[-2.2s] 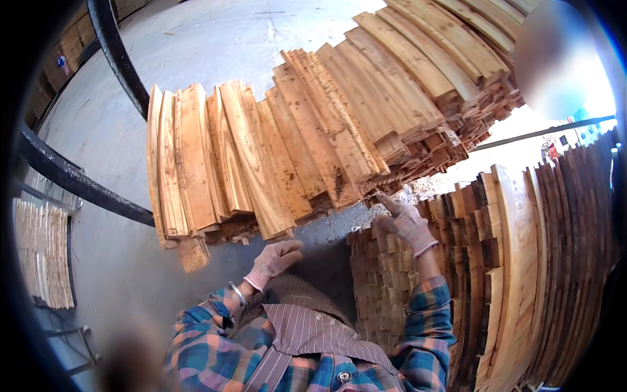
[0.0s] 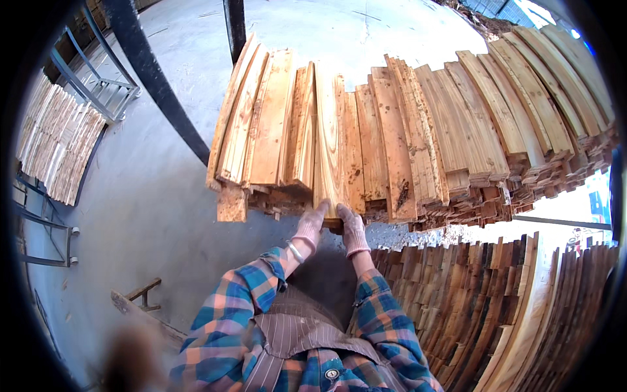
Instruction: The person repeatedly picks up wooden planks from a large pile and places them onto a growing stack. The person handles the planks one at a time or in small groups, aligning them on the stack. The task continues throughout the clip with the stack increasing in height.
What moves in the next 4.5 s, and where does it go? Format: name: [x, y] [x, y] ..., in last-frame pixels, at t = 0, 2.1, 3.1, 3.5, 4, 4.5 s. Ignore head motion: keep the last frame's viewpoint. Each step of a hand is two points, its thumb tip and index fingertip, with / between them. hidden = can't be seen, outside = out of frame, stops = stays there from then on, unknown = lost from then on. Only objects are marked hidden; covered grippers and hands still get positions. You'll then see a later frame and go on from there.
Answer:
plank bundle with bold arched grain: [329, 142] [349, 136] stops
smooth orange plank: [271, 120] [270, 116] [328, 162] stops
small bundle of knotty planks: hidden [285, 115] [285, 115] [275, 117] [300, 108] [317, 112]
left hand: [332, 205]/[317, 210] [250, 177]/[265, 178] [260, 193]/[261, 195] [267, 190]/[268, 188] [304, 156]/[305, 161] [319, 144]/[324, 145]
right hand: [343, 206]/[338, 208] [264, 180]/[277, 174] [326, 192]/[337, 169] [287, 181]/[289, 171] [328, 142]/[343, 122] [326, 126]/[335, 111]

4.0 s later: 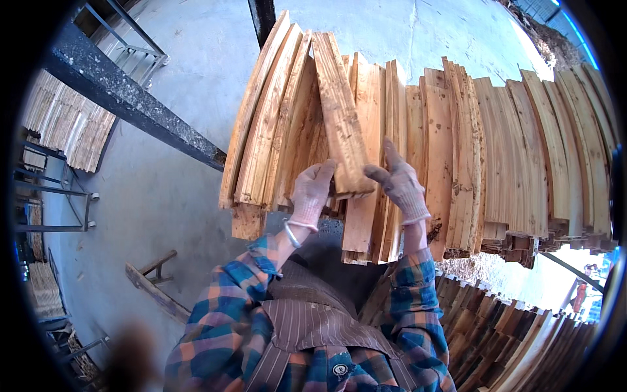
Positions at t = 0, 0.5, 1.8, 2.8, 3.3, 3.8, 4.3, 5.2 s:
small bundle of knotty planks: [340, 115] [359, 121] [393, 165] stops
large bundle of pale and reddish planks: [263, 113] [263, 113] [284, 132] [293, 131] [290, 144] [292, 169] [291, 174] [441, 152]
left hand: [338, 174]/[338, 177] [357, 170]/[361, 171] [268, 211]/[291, 204] [283, 208]/[268, 185] [251, 194]/[248, 185] [243, 211]/[253, 207] [236, 198]/[255, 200] [414, 169]/[410, 157]
right hand: [367, 166]/[388, 140] [368, 145]/[380, 123] [305, 191]/[325, 178] [326, 191]/[314, 187] [298, 200]/[298, 199] [287, 240]/[293, 230] [288, 224]/[305, 212] [467, 219]/[485, 201]

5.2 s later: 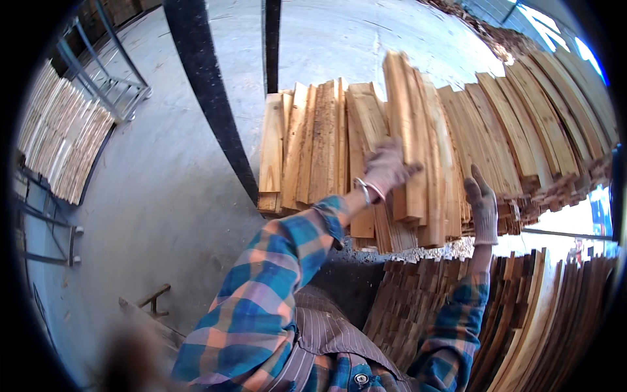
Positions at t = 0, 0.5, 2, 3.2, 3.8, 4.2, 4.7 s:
bundle of dark-speckled planks: [319, 145] [319, 145] [313, 148] [307, 193] [307, 258] [313, 237] [500, 335]
left hand: [407, 155]/[400, 152] [255, 224]/[253, 223] [272, 196]/[279, 200] [266, 229]/[281, 234] [260, 253]/[276, 258] [293, 184]/[302, 181] [544, 276]/[539, 253]
right hand: [454, 184]/[464, 172] [365, 230]/[371, 209] [336, 205]/[328, 206] [337, 248]/[327, 247] [332, 271]/[316, 261] [344, 277]/[327, 243] [531, 387]/[535, 356]

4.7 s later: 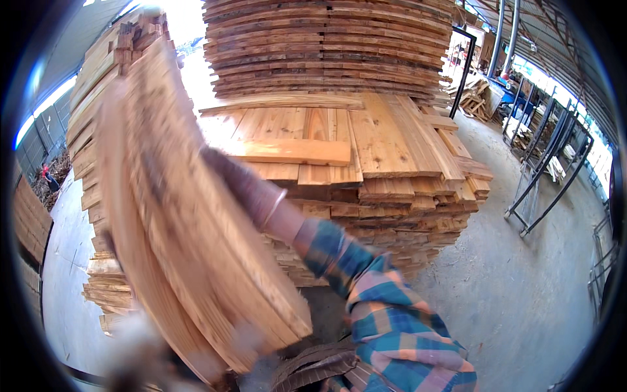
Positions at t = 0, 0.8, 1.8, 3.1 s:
bundle of dark-speckled planks: [191, 220] [279, 130] [309, 127] [309, 127]
wide tan plank: hidden [313, 135] [441, 150] [452, 134]
left hand: [116, 218]/[124, 206] [301, 134]/[283, 111] [402, 160]/[388, 141] [420, 164]/[417, 156]
right hand: [207, 154]/[191, 166] [320, 104]/[315, 109] [446, 128]/[441, 131] [483, 183]/[481, 154]

